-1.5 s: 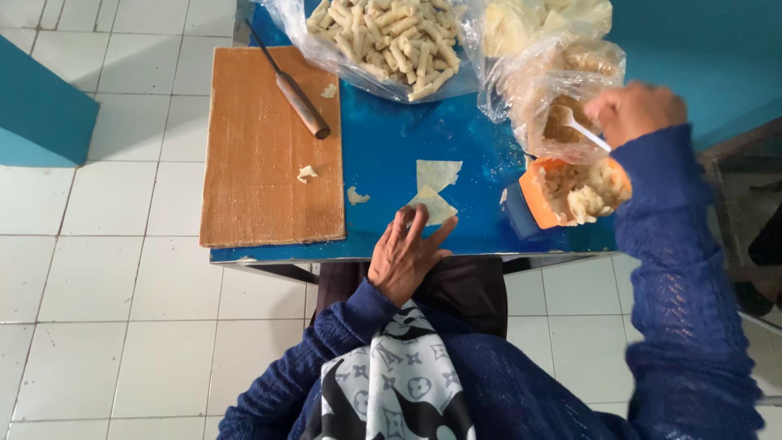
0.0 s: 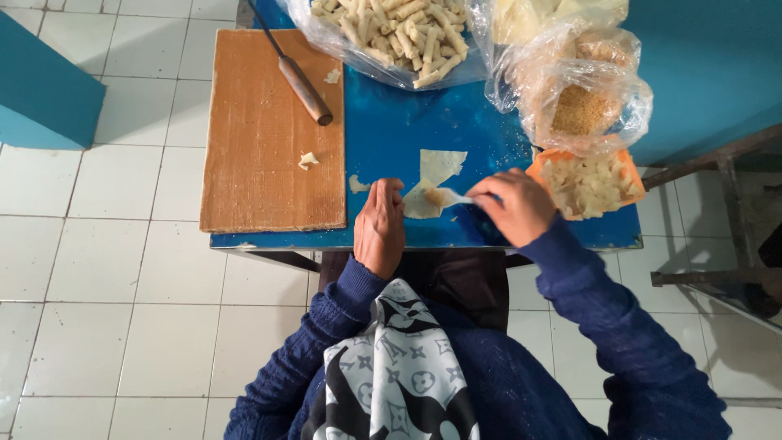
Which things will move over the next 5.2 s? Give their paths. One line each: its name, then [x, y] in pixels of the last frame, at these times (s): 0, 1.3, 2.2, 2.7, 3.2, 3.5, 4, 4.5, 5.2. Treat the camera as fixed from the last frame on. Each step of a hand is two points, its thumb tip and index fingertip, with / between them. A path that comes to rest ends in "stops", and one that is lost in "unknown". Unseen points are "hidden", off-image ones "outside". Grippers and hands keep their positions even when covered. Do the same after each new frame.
white plastic spoon: [453, 197] [612, 117] [592, 123] stops
left hand: [396, 202]/[398, 187] [416, 204]/[415, 182] [426, 227]/[421, 197] [427, 229]/[424, 203] [420, 200]/[421, 201] [419, 197]/[418, 196] [425, 206]/[418, 199] [423, 199]/[420, 195] [424, 195]/[422, 181]
right hand: [475, 197]/[473, 193] [637, 128]/[639, 128] [452, 202]/[448, 195] [448, 220]/[442, 202] [438, 194]/[438, 191] [437, 204]/[430, 195] [429, 211]/[436, 202] [433, 205]/[437, 191] [444, 191]/[440, 184]

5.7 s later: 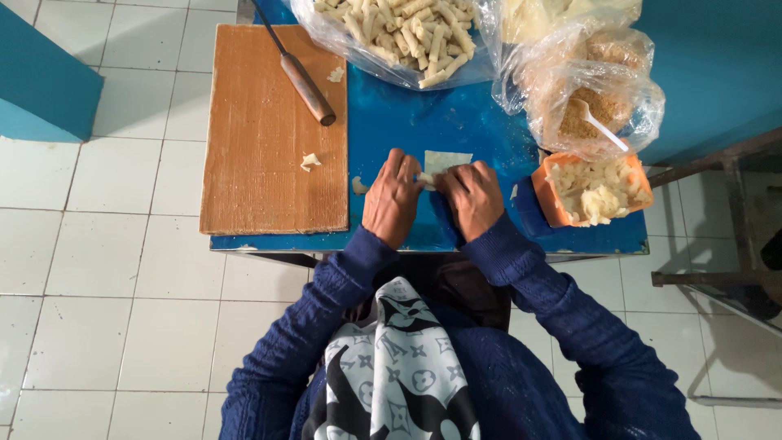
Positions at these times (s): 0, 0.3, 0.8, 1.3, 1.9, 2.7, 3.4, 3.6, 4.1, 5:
white plastic spoon: [600, 125] [600, 125] [600, 125] [592, 121] [577, 118] [461, 179] [454, 187] [444, 188] [443, 190] [586, 138]
thin pastry wrapper: [426, 180] [440, 169] [442, 103] hidden hidden hidden hidden hidden hidden hidden
thin pastry wrapper: [447, 161] [447, 161] [449, 166] [433, 185] stops
left hand: [420, 184]/[417, 173] [429, 193]/[424, 181] [438, 197]/[438, 180] [408, 200]/[420, 186] [403, 192]/[400, 170] [403, 187]/[398, 164] [408, 187]/[401, 159] [409, 187]/[402, 160] [405, 188]/[400, 159] [423, 201]/[420, 172]
right hand: [441, 184]/[438, 175] [445, 174]/[447, 162] [462, 106]/[451, 96] [602, 124]/[608, 122] [592, 115]/[590, 115] [486, 185]/[483, 180] [481, 199]/[471, 187] [471, 198]/[462, 188] [471, 197]/[460, 188] [475, 190]/[470, 177]

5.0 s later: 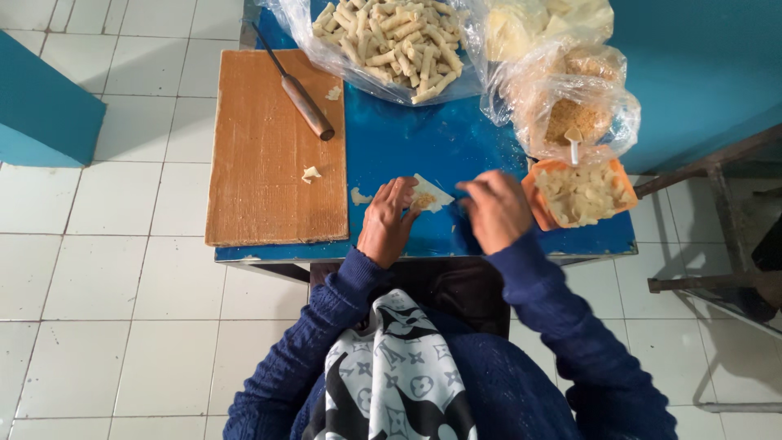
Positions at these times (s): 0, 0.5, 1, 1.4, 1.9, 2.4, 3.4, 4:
thin pastry wrapper: [428, 196] [424, 194] [421, 190] [421, 188] [417, 186] [417, 190] [416, 186] [412, 176]
left hand: [419, 211]/[415, 183] [422, 214]/[415, 191] [421, 211]/[420, 195] [413, 186]/[409, 188] [411, 194]/[409, 194] [418, 195]/[412, 190] [413, 194]/[412, 182] [403, 174]/[405, 167]
right hand: [469, 199]/[464, 187] [444, 203]/[438, 190] [433, 187]/[435, 184] [429, 190]/[421, 184] [420, 195]/[423, 190] [419, 190]/[423, 185] [421, 186]/[424, 178] [426, 181]/[421, 168]

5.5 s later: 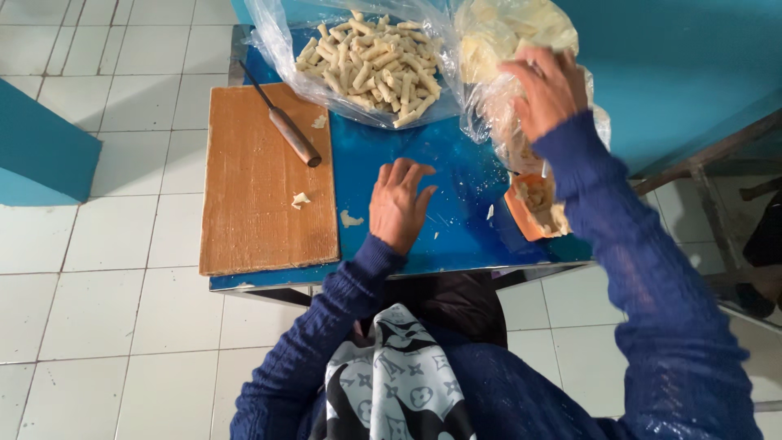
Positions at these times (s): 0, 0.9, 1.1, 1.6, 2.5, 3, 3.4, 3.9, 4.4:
stack of pastry wrappers: hidden hidden hidden hidden hidden hidden [550, 24] [531, 117] [533, 48]
clear plastic bag of pastry wrappers: [511, 37] [519, 35] [528, 31] [518, 25] [515, 24] [522, 21] [527, 21] [524, 29] [511, 23]
left hand: [433, 188]/[431, 170] [503, 74]/[506, 31] [516, 18]/outside [524, 31]/[522, 14] [530, 47]/[534, 18] [525, 31]/[522, 25] [522, 26]/[522, 10] [502, 34]/[496, 29] [506, 77]/[519, 40]
right hand: [511, 95]/[498, 61] [583, 96]/[581, 91] [524, 80]/[506, 69] [527, 21]/[526, 22] [542, 45]/[543, 45] [552, 7]/[556, 0] outside [545, 121]/[529, 101] [536, 23]/[520, 14]

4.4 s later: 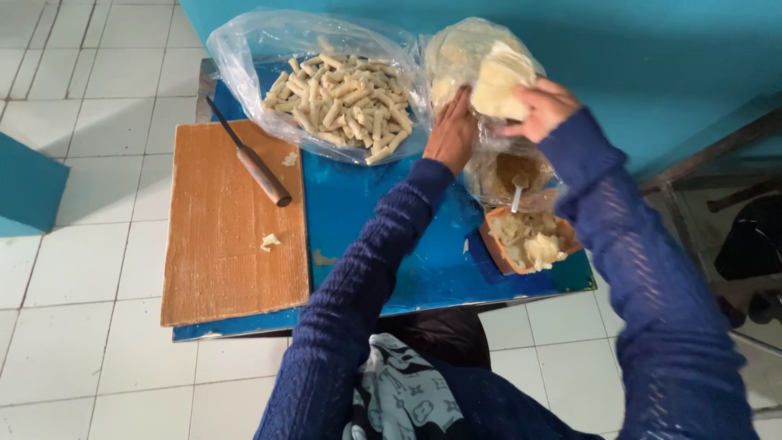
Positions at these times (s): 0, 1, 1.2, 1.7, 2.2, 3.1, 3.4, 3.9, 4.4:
stack of pastry wrappers: [502, 83] [384, 232] [376, 243] [364, 243] [357, 239] [353, 260] [356, 269] [362, 269] [336, 268]
clear plastic bag of pastry wrappers: [478, 64] [476, 85] stops
left hand: [478, 109]/[489, 74] [357, 226]/[394, 200] [342, 233]/[380, 212] [341, 237]/[376, 219] [347, 242]/[368, 213] [360, 254]/[347, 228] [358, 267]/[337, 234] [358, 271]/[356, 234] [409, 271]/[400, 237]
right hand: [503, 60]/[488, 51] [427, 225]/[414, 204] [414, 253]/[402, 212] [395, 249]/[390, 242] [382, 260]/[377, 243] [415, 250]/[405, 240] [535, 242]/[524, 226] [527, 271]/[527, 262] [438, 238]/[412, 222]

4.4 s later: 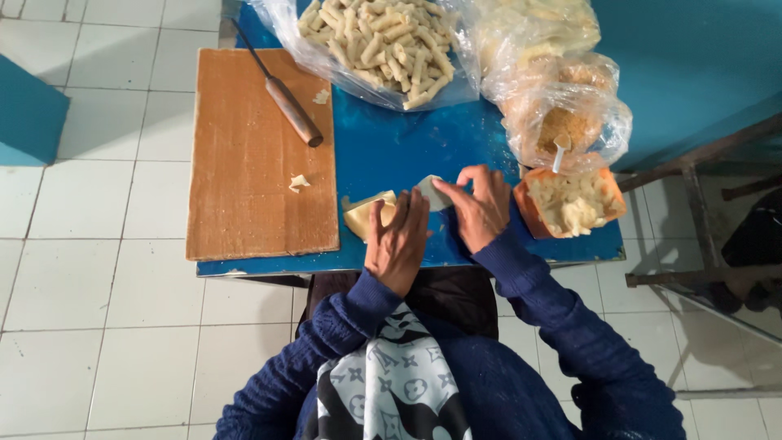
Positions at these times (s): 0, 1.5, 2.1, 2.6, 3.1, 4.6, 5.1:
white plastic spoon: [560, 153] [553, 140] [557, 145] [568, 135] [516, 197] [569, 152] [569, 152]
thin pastry wrapper: [433, 192] [419, 190] [419, 189] [469, 214] [451, 229] stops
left hand: [427, 230]/[421, 195] [409, 192]/[412, 177] [395, 193]/[402, 181] [462, 214]/[456, 190] [431, 229]/[434, 205] [436, 246]/[439, 222] [436, 242]/[437, 224]
right hand: [460, 199]/[435, 180] [546, 163]/[554, 156] [572, 154]/[573, 145] [585, 135]/[584, 131] [548, 206]/[544, 198] [500, 243]/[487, 221] [460, 257]/[458, 235]

